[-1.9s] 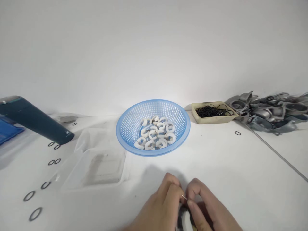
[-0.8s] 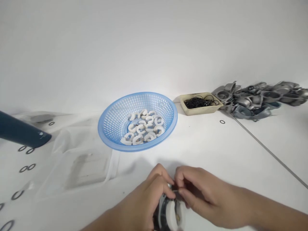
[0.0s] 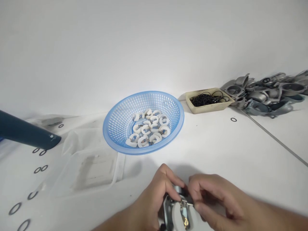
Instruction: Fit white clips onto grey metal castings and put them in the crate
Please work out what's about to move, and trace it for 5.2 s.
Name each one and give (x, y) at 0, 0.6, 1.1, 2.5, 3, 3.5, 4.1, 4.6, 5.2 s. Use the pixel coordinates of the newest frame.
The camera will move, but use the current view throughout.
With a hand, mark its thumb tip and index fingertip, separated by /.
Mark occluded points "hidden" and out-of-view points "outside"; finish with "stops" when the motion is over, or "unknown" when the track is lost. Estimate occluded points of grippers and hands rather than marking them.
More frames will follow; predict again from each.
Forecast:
grey metal casting with white clip: (181, 213) (182, 215) (180, 215) (179, 209) (179, 209) (179, 208) stops
thin metal pin: (190, 205) (190, 201) (190, 202) (187, 196) (188, 197) (187, 197) (186, 197) (186, 195) (186, 192)
left hand: outside/(175, 203) outside/(191, 201) outside/(189, 200) outside/(183, 196) outside/(183, 197) outside/(183, 196) outside/(182, 198) outside/(184, 195) outside/(183, 193)
right hand: (195, 207)/(201, 208) (188, 205)/(199, 205) (192, 203)/(199, 205) (191, 196)/(202, 206) (191, 195)/(200, 203) (192, 195)/(202, 203) (189, 195)/(197, 205) (188, 189)/(197, 201) (190, 190)/(199, 199)

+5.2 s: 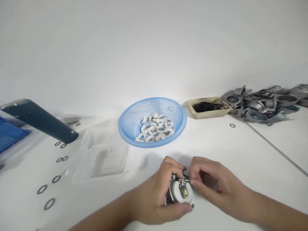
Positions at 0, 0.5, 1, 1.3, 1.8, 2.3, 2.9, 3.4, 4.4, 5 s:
left hand: (188, 219)/(184, 179) (189, 224)/(186, 179) (191, 224)/(188, 181) (191, 227)/(188, 182) (193, 228)/(188, 183) (192, 229)/(187, 184) (190, 222)/(185, 183) (189, 226)/(185, 183) (188, 218)/(182, 183) (187, 218)/(183, 181)
right hand: (190, 178)/(198, 188) (191, 179)/(199, 188) (191, 185)/(198, 189) (192, 186)/(198, 188) (192, 187)/(198, 188) (192, 186)/(198, 188) (192, 187)/(199, 188) (193, 184)/(199, 188) (193, 178)/(197, 183) (194, 178)/(198, 186)

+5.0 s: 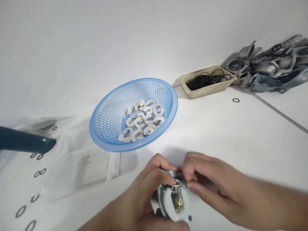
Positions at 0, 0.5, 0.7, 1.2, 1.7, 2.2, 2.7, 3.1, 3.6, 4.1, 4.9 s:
grey metal casting with white clip: (174, 200) (176, 204) (175, 204) (171, 197) (171, 199) (171, 199) (172, 201) (172, 200) (172, 202) (175, 208) (174, 209)
thin metal pin: (183, 186) (185, 188) (184, 189) (179, 183) (180, 184) (181, 184) (181, 184) (182, 187) (182, 188) (182, 193) (182, 193)
left hand: outside/(176, 189) outside/(182, 191) outside/(179, 191) outside/(177, 185) outside/(180, 191) outside/(178, 193) outside/(176, 195) outside/(176, 193) outside/(178, 193) outside/(178, 195) outside/(178, 197)
right hand: (191, 181)/(197, 191) (190, 183)/(196, 191) (191, 185)/(198, 193) (187, 183)/(195, 190) (187, 185)/(197, 194) (187, 186)/(196, 192) (187, 185)/(196, 193) (188, 190)/(199, 195) (189, 189)/(197, 194) (187, 190)/(195, 198) (185, 193)/(187, 197)

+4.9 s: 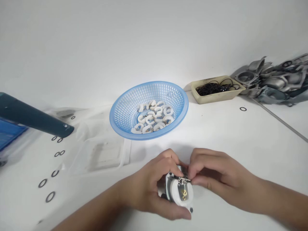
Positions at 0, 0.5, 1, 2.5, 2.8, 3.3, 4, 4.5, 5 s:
grey metal casting with white clip: (180, 191) (181, 190) (180, 189) (182, 184) (182, 185) (182, 184) (181, 184) (182, 180) (183, 181)
thin metal pin: (188, 180) (189, 180) (188, 180) (191, 178) (192, 178) (192, 178) (190, 177) (191, 173) (192, 175)
left hand: outside/(185, 181) outside/(180, 177) (188, 230)/(183, 178) (188, 230)/(185, 172) (189, 229)/(185, 173) (188, 224)/(187, 171) (189, 224)/(186, 172) (191, 223)/(186, 167) (193, 228)/(188, 170)
right hand: (191, 180)/(192, 184) (194, 180)/(194, 186) (193, 179)/(193, 184) (194, 180)/(198, 185) (192, 178)/(195, 181) (193, 180)/(195, 182) (191, 176)/(191, 177) (194, 176)/(190, 173) (196, 179)/(192, 177)

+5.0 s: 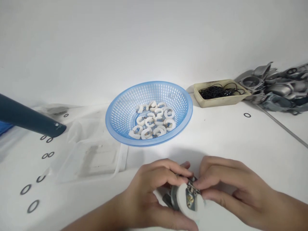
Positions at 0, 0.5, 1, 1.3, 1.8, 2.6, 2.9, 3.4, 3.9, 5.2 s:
grey metal casting with white clip: (187, 198) (186, 197) (190, 207) (191, 212) (191, 212) (191, 210) (188, 199) (186, 192) (186, 201) (185, 204)
thin metal pin: (197, 191) (197, 191) (202, 212) (204, 216) (204, 218) (203, 208) (202, 201) (196, 187) (196, 194) (197, 198)
left hand: outside/(194, 186) outside/(185, 186) outside/(202, 208) outside/(204, 213) outside/(198, 214) outside/(197, 200) outside/(190, 190) outside/(180, 184) outside/(182, 197) outside/(188, 198)
right hand: (202, 195)/(197, 193) (199, 196)/(194, 190) (206, 214)/(202, 206) (207, 227)/(205, 210) (209, 221)/(203, 211) (206, 217)/(205, 207) (203, 204)/(206, 203) (197, 188)/(198, 192) (196, 191)/(205, 202) (202, 202)/(200, 202)

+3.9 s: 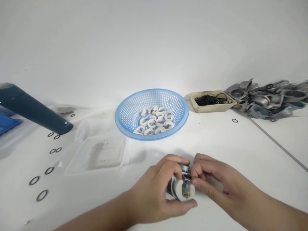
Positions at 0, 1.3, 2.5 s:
left hand: (196, 215)/(179, 181) (196, 223)/(183, 179) (191, 215)/(182, 181)
right hand: (190, 176)/(198, 187) (195, 184)/(193, 185) (193, 183)/(193, 182)

